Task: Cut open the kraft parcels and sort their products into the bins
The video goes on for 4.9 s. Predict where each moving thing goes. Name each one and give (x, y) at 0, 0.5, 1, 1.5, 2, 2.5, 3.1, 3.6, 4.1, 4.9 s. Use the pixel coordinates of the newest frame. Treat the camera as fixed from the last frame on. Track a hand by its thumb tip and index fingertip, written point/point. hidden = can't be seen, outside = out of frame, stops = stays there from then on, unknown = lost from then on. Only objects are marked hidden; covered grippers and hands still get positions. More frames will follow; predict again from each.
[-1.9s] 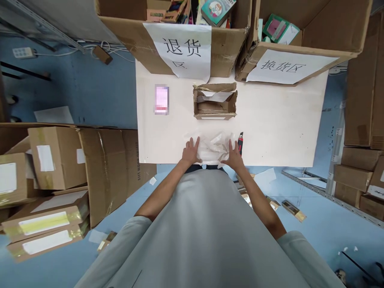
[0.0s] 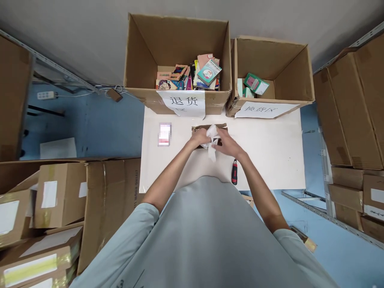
small opened kraft box: (210, 133) (210, 133) (206, 136) (207, 136) (207, 136) (207, 135) (206, 136) (234, 149) (282, 218) hidden
small white paper slip: hidden hidden (202, 169) (202, 169) (204, 170) (206, 138) hidden hidden hidden hidden
left hand: (211, 142)/(209, 140) (204, 143)/(205, 136) (200, 139)/(202, 138) (195, 146)/(197, 144) (201, 172)/(203, 170) (199, 141)/(204, 137) (191, 144)/(191, 138) (220, 153)/(222, 147) (282, 220)/(284, 210) (244, 193)/(245, 189)
right hand: (213, 146)/(213, 128) (208, 142)/(206, 143) (213, 135)/(210, 126) (217, 141)/(211, 134) (207, 171)/(206, 163) (212, 142)/(206, 136) (224, 141)/(220, 141) (257, 173)/(252, 166) (300, 257)/(292, 246) (266, 194)/(262, 190)

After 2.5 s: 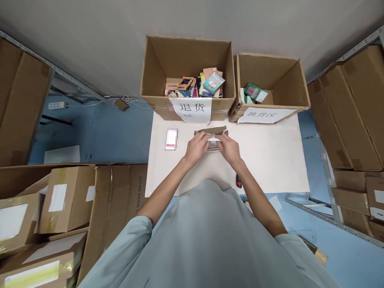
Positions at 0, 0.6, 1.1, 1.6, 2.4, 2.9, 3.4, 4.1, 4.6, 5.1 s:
small opened kraft box: (212, 138) (211, 140) (238, 152) (290, 220) hidden hidden hidden hidden hidden hidden
kraft parcel with yellow-taped label: (40, 268) (40, 268) (40, 268) (40, 268) (40, 268) (40, 268) (40, 268) (53, 266) (24, 272) (168, 172)
left hand: (207, 143)/(211, 139) (198, 146)/(197, 142) (227, 153)/(228, 148) (289, 220)/(291, 211) (251, 193)/(251, 189) (185, 192)/(186, 184) (86, 244)/(97, 231) (57, 282)/(61, 279) outside (154, 198)/(149, 182)
right hand: (218, 143)/(213, 138) (228, 144)/(225, 144) (262, 172)/(257, 167) (312, 259)/(302, 249) (272, 195)/(267, 191) (212, 180)/(211, 177) (121, 215)/(129, 207) (64, 261)/(66, 248) (17, 281)/(33, 266) (159, 193)/(167, 186)

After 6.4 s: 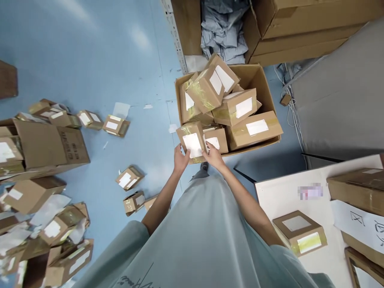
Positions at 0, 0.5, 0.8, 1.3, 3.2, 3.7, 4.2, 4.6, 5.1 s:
kraft parcel with white label: (193, 142) (215, 145) (272, 185) (308, 235) (311, 242) (311, 242) (323, 256) (334, 261) (331, 262)
kraft parcel with two white labels: (206, 90) (206, 90) (206, 90) (206, 90) (211, 83) (305, 166) (316, 231) (325, 235) (317, 233)
left hand: (189, 148)/(184, 144) (208, 155)/(203, 141) (258, 185)/(263, 172) (295, 232)/(303, 221) (200, 81)/(196, 80) (298, 176)/(304, 162) (302, 243)/(308, 240) (308, 238)/(312, 239) (260, 163)/(262, 154)
right hand: (201, 150)/(202, 143) (216, 155)/(215, 152) (270, 194)/(271, 186) unknown

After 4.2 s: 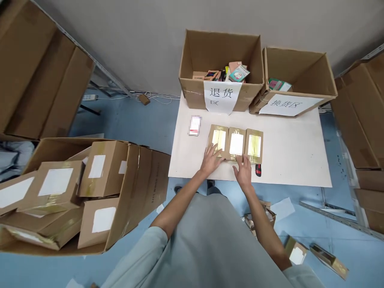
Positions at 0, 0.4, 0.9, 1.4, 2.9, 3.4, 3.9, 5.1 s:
kraft parcel with white label: (236, 144) (241, 137) (251, 138) stops
kraft parcel with two white labels: (218, 141) (223, 135) (234, 135) stops
long kraft parcel with white labels: (53, 186) (53, 186) (53, 186) (53, 188) (71, 195) (51, 198) (126, 155) (215, 130)
left hand: (222, 158)/(223, 151) (220, 151)/(224, 146) (118, 187)/(113, 180) (43, 200)/(21, 208) unknown
right hand: (235, 165)/(235, 157) (239, 152)/(238, 147) (154, 173)/(155, 166) (64, 195)/(70, 188) (77, 182)/(77, 178) (56, 179)/(64, 179) (120, 145)/(125, 133) (221, 128)/(220, 121)

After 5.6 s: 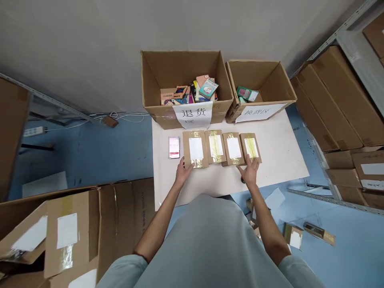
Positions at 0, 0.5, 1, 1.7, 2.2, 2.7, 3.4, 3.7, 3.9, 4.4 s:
kraft parcel with yellow-taped label: (251, 148) (263, 133) (269, 129) stops
kraft parcel with white label: (233, 149) (249, 133) (252, 130) stops
kraft parcel with two white labels: (215, 146) (232, 134) stops
long kraft parcel with white labels: (196, 149) (216, 135) (215, 144) (212, 160) (205, 176) (205, 176) (211, 173) (210, 174) (210, 173) (214, 176)
left hand: (196, 163)/(187, 155) (219, 147)/(209, 141) (218, 157)/(207, 151) (208, 174)/(202, 172) (192, 189)/(187, 176) (193, 190)/(190, 178) (202, 191)/(195, 183) (203, 194)/(195, 186) (202, 194)/(196, 186) (197, 188)/(193, 182)
right hand: (236, 164)/(247, 155) (252, 147)/(257, 142) (249, 141)/(253, 131) (224, 157)/(220, 151) (219, 189)/(222, 177) unknown

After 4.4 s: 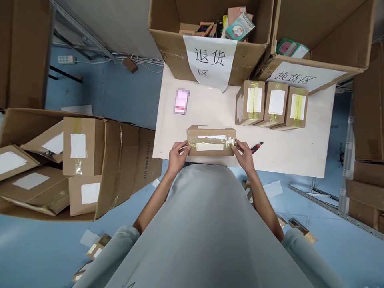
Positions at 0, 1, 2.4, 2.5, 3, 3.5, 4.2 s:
long kraft parcel with white labels: (211, 142) (210, 140) (210, 139) (211, 141) (217, 140) (224, 140) (206, 140)
left hand: (190, 147)/(189, 141) (195, 153)/(193, 143) (191, 144)/(188, 136) (193, 143)/(189, 137) (201, 146)/(195, 134) (222, 152)/(223, 141) (184, 142)/(184, 143)
right hand: (232, 147)/(232, 139) (227, 152)/(226, 144) (232, 142)/(232, 138) (231, 141)/(230, 138) (240, 142)/(239, 140) unknown

